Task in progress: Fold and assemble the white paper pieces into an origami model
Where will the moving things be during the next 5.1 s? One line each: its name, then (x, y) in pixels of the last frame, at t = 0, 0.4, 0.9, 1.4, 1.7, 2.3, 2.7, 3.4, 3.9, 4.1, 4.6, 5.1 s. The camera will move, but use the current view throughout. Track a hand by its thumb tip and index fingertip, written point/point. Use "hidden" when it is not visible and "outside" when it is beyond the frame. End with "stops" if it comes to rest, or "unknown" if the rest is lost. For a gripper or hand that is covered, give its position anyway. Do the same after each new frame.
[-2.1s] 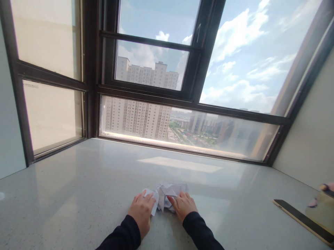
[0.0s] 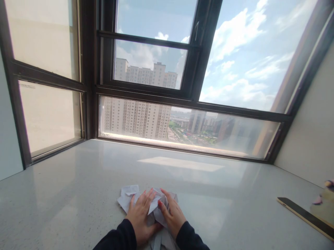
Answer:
pile of folded white paper pieces: (154, 210) (158, 206) (155, 214) (153, 213) (157, 204) (152, 213) (155, 213) (155, 215) (155, 213) (155, 213) (153, 218) (153, 215)
square folded white paper: hidden hidden hidden hidden hidden hidden hidden (155, 186) (155, 187) (158, 179) (151, 177) (151, 177)
left hand: (157, 226)/(156, 195) (149, 210)/(159, 190) (136, 200)/(145, 185) (149, 209)/(150, 188) (147, 202)/(149, 181) (150, 205)/(148, 190) (153, 205)/(153, 184) (142, 194)/(146, 185) (153, 209)/(154, 190) (152, 206)/(156, 188) (140, 192)/(145, 182) (151, 209)/(154, 193)
right hand: (161, 203)/(160, 191) (168, 199)/(164, 186) (171, 195)/(174, 186) (162, 211)/(156, 189) (171, 199)/(167, 185) (157, 212)/(160, 194) (160, 207)/(158, 191) (173, 194)/(176, 182) (160, 214)/(161, 186) (165, 212)/(161, 185) (177, 201)/(172, 188) (155, 213)/(155, 197)

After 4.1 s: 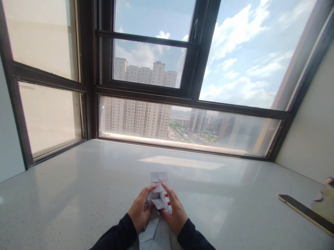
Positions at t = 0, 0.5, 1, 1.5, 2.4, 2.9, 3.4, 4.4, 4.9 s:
pile of folded white paper pieces: (157, 212) (154, 217) (155, 214) (158, 206) (154, 202) (153, 207) (154, 208) (148, 202) (148, 205)
square folded white paper: (159, 178) (152, 176) (152, 176) (152, 176) (152, 176) (152, 176) (152, 176) (152, 176) (149, 173)
triangular folded white paper: hidden hidden hidden hidden hidden hidden hidden (136, 177) (145, 166)
small folded white paper: hidden hidden hidden (179, 183) (182, 194) (182, 194) hidden hidden hidden
left hand: (153, 205)/(157, 187) (141, 192)/(146, 181) (152, 208)/(155, 192) (148, 195)/(153, 183) (153, 207)/(156, 191) (142, 194)/(147, 182) unknown
right hand: (166, 211)/(162, 184) (178, 200)/(173, 187) (157, 211)/(156, 196) (169, 197)/(169, 182) (160, 212)/(154, 197) (178, 189)/(175, 189) (169, 196)/(172, 191) (151, 176)/(155, 169) (149, 170)/(150, 168)

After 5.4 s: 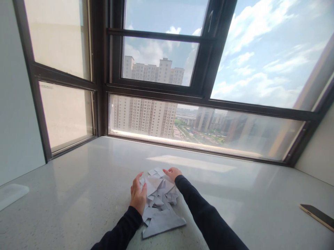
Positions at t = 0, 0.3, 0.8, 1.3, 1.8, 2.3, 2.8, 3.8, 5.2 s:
pile of folded white paper pieces: (160, 203) (159, 208) (159, 207) (160, 208) (158, 212) (162, 217) (161, 210) (158, 212) (161, 221)
square folded white paper: (158, 172) (158, 165) (162, 189) (164, 195) (170, 208) (175, 212) stops
triangular folded white paper: (151, 185) (158, 187) (156, 184) (153, 182) (150, 180) (172, 201) (174, 178) (167, 196) (161, 193)
left hand: (144, 186)/(142, 175) (157, 201)/(157, 186) (150, 202)/(154, 186) (151, 193)/(157, 186) (142, 183)/(143, 174) (157, 203)/(166, 196) (152, 190)/(153, 188) (151, 185)/(152, 183) (148, 181)/(153, 182)
right hand: (163, 171)/(166, 174) (165, 166)/(166, 168) (172, 205)/(175, 188) (170, 203)/(166, 204) (173, 201)/(170, 195) (177, 202)/(179, 188) (184, 194)/(180, 187) (163, 206)/(162, 193) (181, 201)/(173, 190)

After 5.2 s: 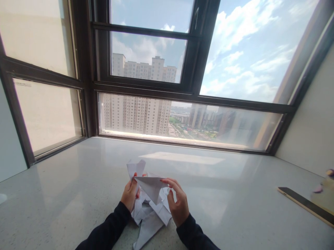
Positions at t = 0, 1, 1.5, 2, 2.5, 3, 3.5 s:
triangular folded white paper: (151, 187) (163, 182) (154, 191) (157, 190) (158, 191) (154, 188) (155, 189)
left hand: (137, 177)/(144, 178) (150, 184)/(152, 196) (146, 182)/(158, 197) (154, 190)/(158, 200) (155, 192)/(157, 206) (152, 186)/(157, 205) (153, 188)/(162, 199)
right hand: (170, 194)/(162, 183) (168, 184)/(169, 180) (161, 192)/(160, 187) (160, 192)/(162, 181) (161, 192)/(163, 180) (161, 191)/(166, 176) (162, 191)/(166, 177)

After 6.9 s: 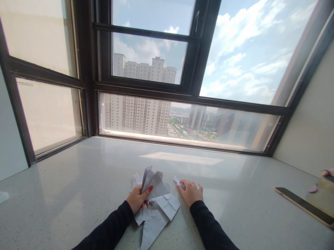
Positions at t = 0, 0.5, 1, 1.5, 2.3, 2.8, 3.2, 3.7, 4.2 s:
pile of folded white paper pieces: (154, 211) (153, 206) (152, 203) (153, 202) (146, 191) (151, 195) (156, 198) (158, 203) (151, 203)
small folded white paper: (179, 183) (162, 184) hidden hidden hidden hidden hidden hidden hidden
right hand: (179, 185)/(179, 184) (171, 186)/(165, 185) (162, 190)/(164, 185) (154, 208)/(159, 183) (174, 182)/(173, 176) (177, 182)/(173, 175) (171, 187)/(168, 177) (173, 184)/(171, 175) (170, 185)/(170, 180)

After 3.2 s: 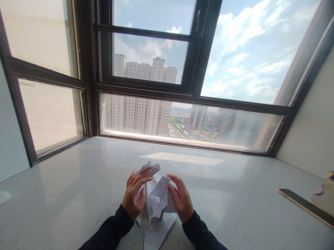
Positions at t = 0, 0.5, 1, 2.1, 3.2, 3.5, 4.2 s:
pile of folded white paper pieces: (157, 199) (159, 205) (152, 205) (146, 193) (129, 183) (117, 185) (102, 187)
left hand: (142, 191)/(153, 180) (148, 211)/(161, 210) (166, 229)/(177, 220) (160, 224)/(162, 201) (145, 189)/(144, 176) (140, 183)/(139, 174) (141, 188)/(139, 178)
right hand: (172, 188)/(169, 178) (174, 185)/(172, 176) (172, 186)/(171, 181) (166, 187)/(166, 178) (152, 182)/(149, 176) (138, 189)/(134, 180) (156, 203)/(150, 190)

